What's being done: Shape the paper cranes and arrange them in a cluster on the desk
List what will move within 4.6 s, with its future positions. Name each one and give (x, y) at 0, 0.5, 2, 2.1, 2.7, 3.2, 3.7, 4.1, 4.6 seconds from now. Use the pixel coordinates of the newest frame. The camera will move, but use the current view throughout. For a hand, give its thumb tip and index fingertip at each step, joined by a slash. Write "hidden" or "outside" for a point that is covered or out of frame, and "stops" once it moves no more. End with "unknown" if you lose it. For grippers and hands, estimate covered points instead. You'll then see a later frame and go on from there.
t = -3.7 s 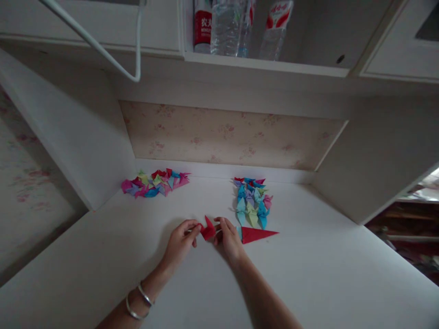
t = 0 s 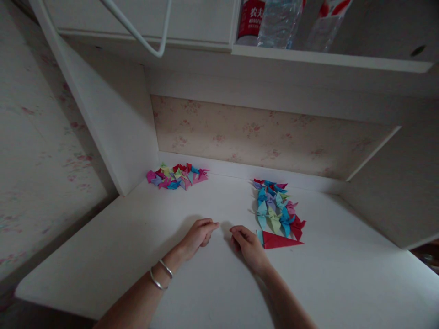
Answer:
magenta paper crane: (203, 173) (203, 173) (203, 173) (203, 173) (202, 172) (203, 168) (220, 190) (225, 222) (226, 222)
left hand: (219, 224)/(209, 232) (220, 224)/(209, 232) (221, 232)/(215, 237) (220, 232)/(215, 237) (221, 231)/(214, 235) (221, 227)/(214, 232) (214, 213)/(209, 222) (218, 217)/(217, 220) (223, 225)/(219, 209)
right hand: (233, 229)/(230, 233) (231, 231)/(228, 235) (209, 183)/(207, 186) (206, 179)/(205, 180) (203, 178)/(200, 176) (207, 170)/(204, 170) (227, 191)/(224, 192) (232, 217)/(228, 221) (234, 222)/(236, 210)

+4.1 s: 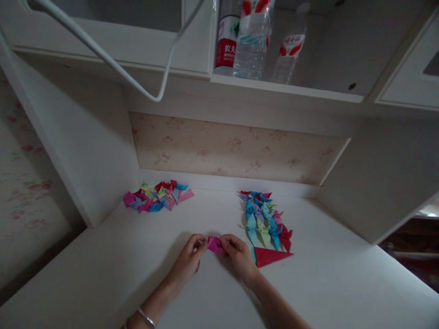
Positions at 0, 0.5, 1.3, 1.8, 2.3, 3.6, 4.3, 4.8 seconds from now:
magenta paper crane: (215, 244) (216, 245) (214, 254) (214, 243) (220, 245) (226, 236) (296, 214) (288, 217)
left hand: (207, 241)/(207, 243) (213, 250)/(208, 230) (210, 249)/(209, 249) (209, 244)/(206, 247) (213, 248)/(211, 251) (213, 249)/(210, 247) (214, 249)/(211, 252) (214, 248)/(210, 252)
right hand: (222, 238)/(218, 243) (225, 244)/(225, 229) (222, 250)/(223, 235) (223, 246)/(222, 239) (222, 251)/(217, 250) (231, 236)/(228, 241) (296, 211)/(296, 215) (289, 215)/(288, 218)

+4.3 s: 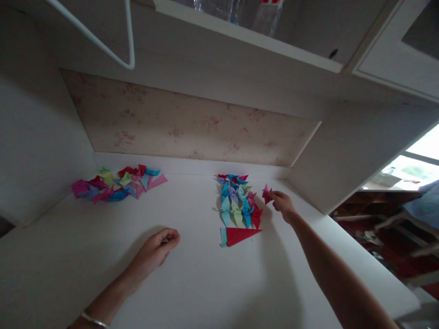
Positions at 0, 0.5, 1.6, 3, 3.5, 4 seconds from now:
lavender paper crane: (92, 193) (92, 193) (92, 193) (92, 191) (138, 205) (189, 233)
left hand: (181, 236)/(179, 239) (181, 235)/(178, 239) (178, 239)/(177, 240) (89, 190)/(84, 196) (123, 212)/(122, 213) (178, 245)/(182, 241)
right hand: (267, 191)/(267, 195) (261, 195)/(261, 198) (255, 219)/(256, 223) (194, 256)/(200, 258) (198, 239)/(198, 239) (208, 237)/(201, 229)

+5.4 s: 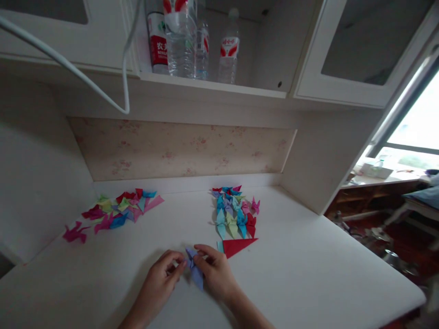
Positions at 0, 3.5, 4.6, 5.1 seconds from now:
lavender paper crane: (194, 266) (259, 225) stops
left hand: (187, 261)/(186, 265) (262, 212)/(262, 216) (158, 257)/(148, 271) (161, 256)/(150, 271)
right hand: (194, 256)/(193, 247) (188, 275)/(184, 276) (162, 248)/(161, 258) (144, 213)/(146, 205)

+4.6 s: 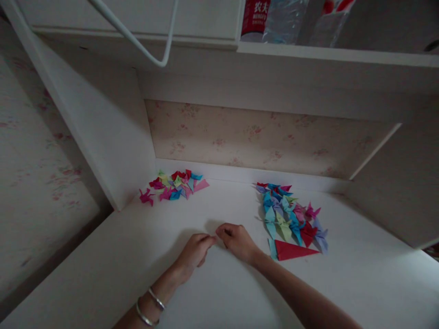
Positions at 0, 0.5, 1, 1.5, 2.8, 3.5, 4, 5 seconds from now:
pink folded paper triangle: (200, 186) (201, 185) (218, 186) (212, 194) (301, 257) (305, 252) (310, 257) (296, 254)
left hand: (217, 238)/(208, 247) (218, 237)/(208, 247) (219, 233)/(211, 248) (218, 234)/(212, 246) (222, 240)/(215, 251) (224, 242)/(216, 254) (225, 245)/(215, 256) (227, 247)/(217, 258)
right hand: (219, 231)/(217, 239) (196, 192)/(197, 186) (209, 191)/(213, 189) (218, 200)/(218, 197) (315, 259)/(307, 260) (323, 256)/(313, 254) (334, 269)/(321, 260) (306, 250)/(299, 251)

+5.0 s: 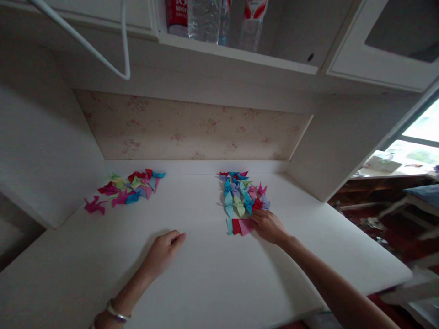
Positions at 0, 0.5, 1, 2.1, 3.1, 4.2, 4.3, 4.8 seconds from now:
blue paper crane: (133, 196) (133, 196) (133, 196) (133, 196) (153, 195) (206, 224) stops
left hand: (186, 234)/(176, 248) (186, 235)/(176, 248) (186, 235)/(176, 248) (177, 224)/(172, 237) (149, 201)/(148, 197) (200, 227)/(200, 227) (201, 228)/(202, 228) (201, 227)/(202, 232)
right hand: (253, 221)/(249, 223) (254, 224)/(249, 225) (253, 224)/(250, 225) (211, 246)/(206, 252) (211, 247)/(205, 249) (216, 225)/(211, 225) stops

